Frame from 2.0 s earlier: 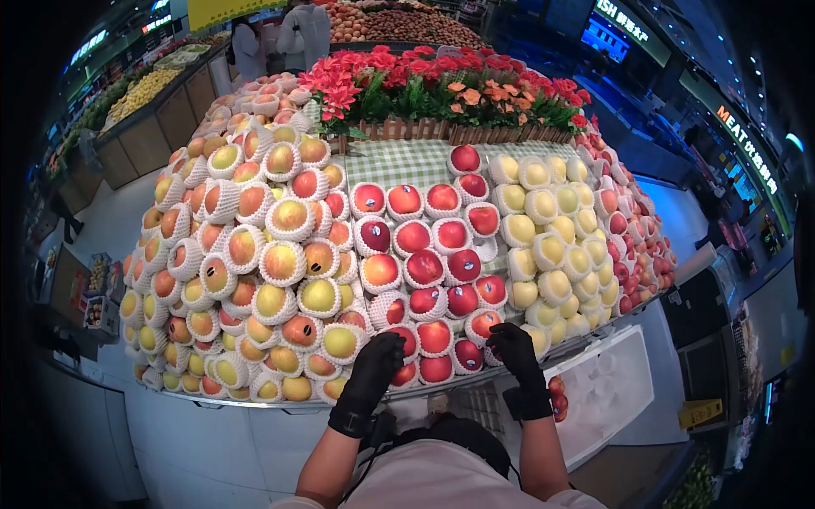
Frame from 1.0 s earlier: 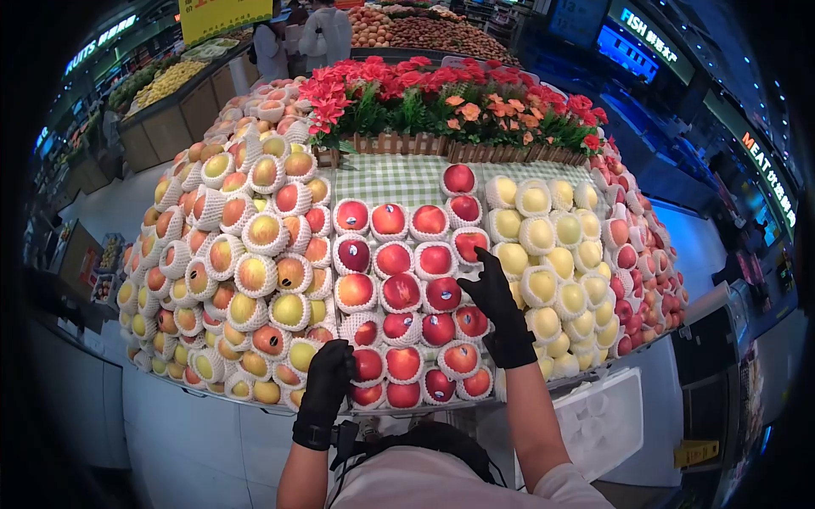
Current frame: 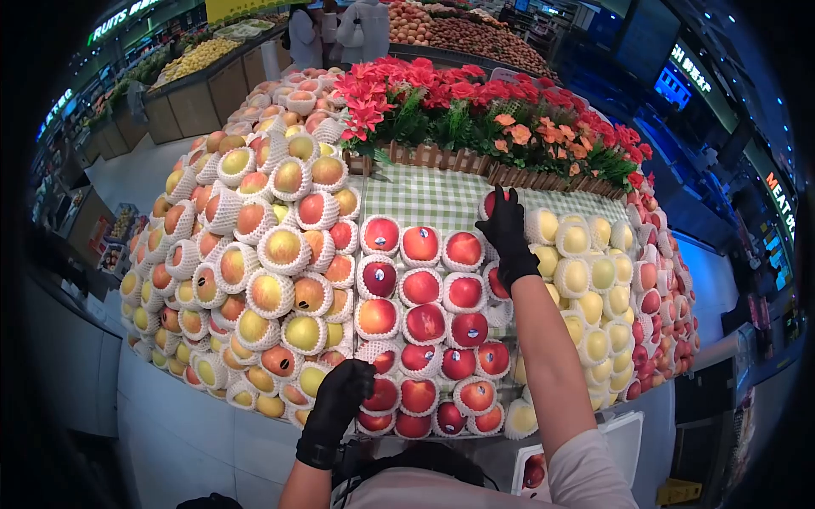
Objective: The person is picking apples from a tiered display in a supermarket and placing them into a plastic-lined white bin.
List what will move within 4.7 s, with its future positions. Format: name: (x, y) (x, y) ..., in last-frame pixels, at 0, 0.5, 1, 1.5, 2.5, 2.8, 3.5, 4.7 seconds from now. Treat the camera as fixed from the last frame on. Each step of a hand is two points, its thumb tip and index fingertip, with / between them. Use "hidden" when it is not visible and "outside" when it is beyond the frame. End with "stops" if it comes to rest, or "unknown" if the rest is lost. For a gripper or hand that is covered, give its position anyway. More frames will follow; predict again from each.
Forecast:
red apple: (495, 204) (503, 196) (502, 244) (454, 347) (452, 384) (447, 377) (448, 395) (449, 397)
white foam net sleeve: (490, 207) (497, 197) (491, 245) (439, 343) (452, 363) (450, 365) (452, 377) (447, 379)
left hand: (353, 368)/(363, 372) (356, 372)/(364, 368) (369, 376)/(383, 369) (407, 372)/(416, 348) (437, 400)/(431, 356) (433, 395)/(432, 359) (448, 427)/(434, 363) (446, 436)/(430, 357)
right hand: (480, 224)/(499, 186) (487, 209)/(507, 181) (488, 267)/(509, 223) (431, 373)/(472, 317) (446, 412)/(479, 353) (451, 400)/(479, 356) (473, 396)/(471, 365) (477, 383)/(471, 365)

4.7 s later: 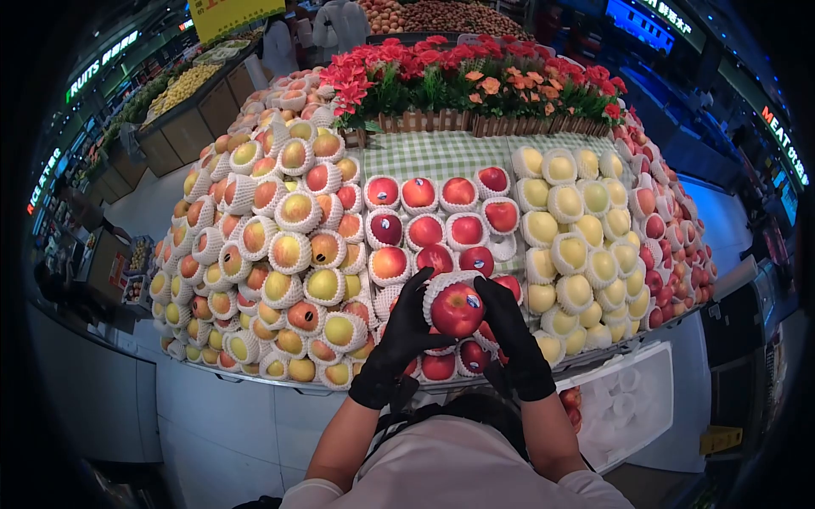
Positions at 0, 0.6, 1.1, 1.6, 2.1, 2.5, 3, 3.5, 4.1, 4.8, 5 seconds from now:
red apple: (457, 309) (445, 294) (437, 291) (444, 283) (431, 286) (424, 281) (430, 282) (428, 282) (428, 273) (436, 278) (439, 289)
white foam net sleeve: (452, 291) (446, 284) (441, 286) (449, 282) (454, 284) (459, 284) (460, 281) (462, 280) (461, 279) (473, 282) (475, 279)
left hand: (458, 341)/(432, 270) (436, 317)/(422, 275) (419, 298)/(415, 271) (427, 296)/(406, 270) (441, 303)/(421, 272) (411, 292)/(421, 274) (427, 305)/(415, 273) (419, 293)/(426, 276) (417, 287)/(424, 278) (427, 295)/(431, 269) (453, 320)/(434, 263)
right hand: (481, 293)/(475, 281) (479, 293)/(479, 280) (479, 282)/(462, 273) (472, 276)/(459, 273) (462, 277)/(465, 274) (476, 277)/(474, 275) (467, 285)/(468, 273) (469, 284)/(472, 274) (469, 283)/(473, 275) (477, 284)/(482, 276) (483, 285)/(487, 274)

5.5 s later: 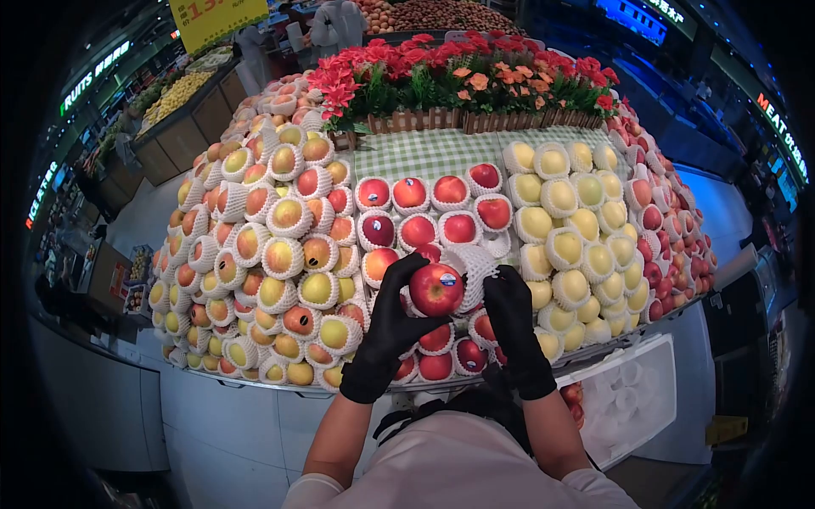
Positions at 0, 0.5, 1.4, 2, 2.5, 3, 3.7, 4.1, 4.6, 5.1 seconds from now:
red apple: (437, 290) (424, 274) (450, 293) (454, 302) (455, 331) (467, 341) (573, 387) (590, 398) (613, 412) (613, 428)
white foam net sleeve: (472, 276) (478, 278) (484, 287) (487, 300) (491, 336) (537, 353) (585, 403) (590, 410) (592, 393) (592, 393)
left hand: (449, 320)/(422, 261) (431, 286)/(436, 271) (454, 301)/(468, 293) (435, 307)/(449, 296) (438, 331)/(453, 325) (450, 343)/(470, 331) (568, 391)/(569, 375) (590, 404)/(587, 385) (613, 430)/(614, 399) (604, 447)/(614, 412)
right hand: (485, 281)/(485, 274) (506, 274)/(502, 265) (517, 287)/(509, 275) (530, 300)/(523, 290) (508, 341)/(516, 337) (558, 374)/(562, 374) (610, 422)/(606, 425) (610, 428)/(611, 430) (632, 420)/(629, 412) (608, 445)/(617, 417)

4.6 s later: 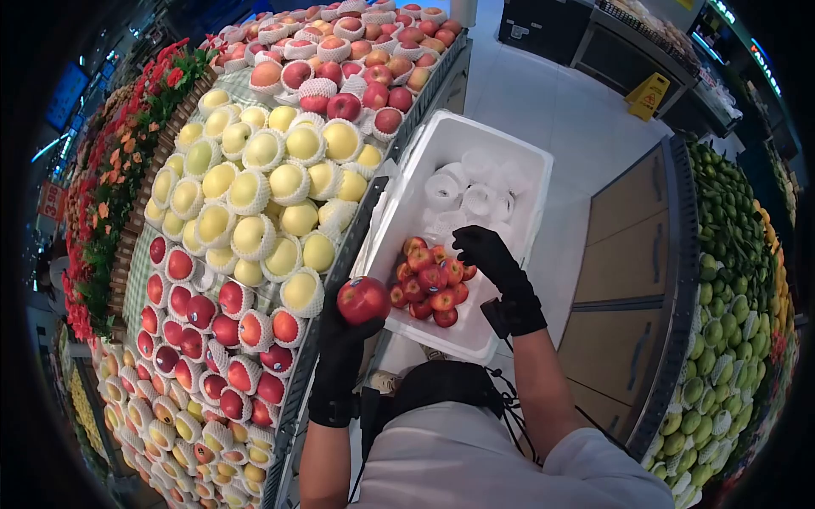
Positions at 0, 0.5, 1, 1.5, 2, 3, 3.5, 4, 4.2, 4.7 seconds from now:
red apple: (363, 302) (407, 300) (463, 264) (471, 266) (469, 287) (467, 288) (472, 285) (463, 289) (463, 289) hidden
left hand: (381, 320)/(356, 283) (427, 322)/(396, 279) (376, 323)/(359, 295) (348, 331)/(341, 312) (329, 330)/(324, 313) (327, 333)/(321, 316) (327, 334)/(321, 317) (315, 340)/(311, 323) (302, 352)/(299, 337) (259, 387)/(267, 381)
right hand: (460, 240)/(454, 234) (416, 326)/(405, 279) (458, 285)/(462, 254) (459, 278)/(479, 261) (461, 285)/(470, 274) (467, 282)/(475, 277) (468, 272)/(475, 269) (450, 238)/(456, 241) (421, 237)/(431, 249) (368, 277)/(379, 285)

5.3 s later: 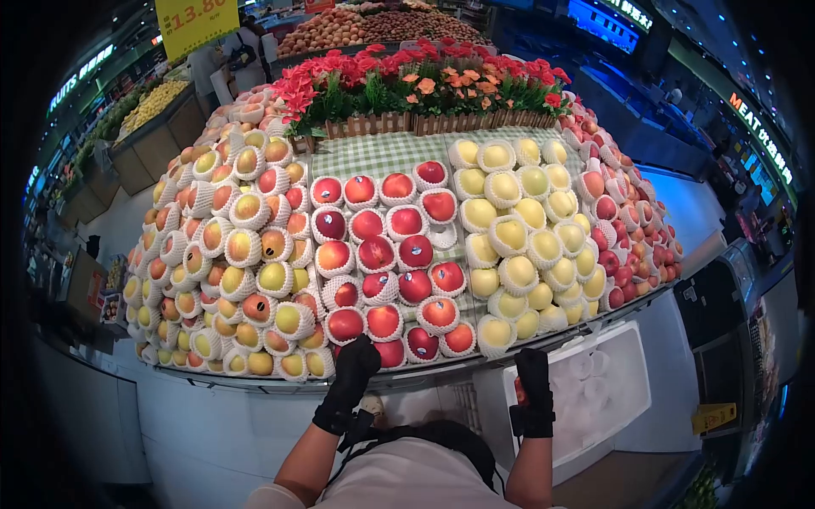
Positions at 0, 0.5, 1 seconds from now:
left hand: (360, 335)/(357, 357) (330, 329)/(336, 346) (315, 327)/(317, 316)
right hand: (516, 356)/(523, 368) (488, 334)/(494, 347) (454, 324)/(449, 316)

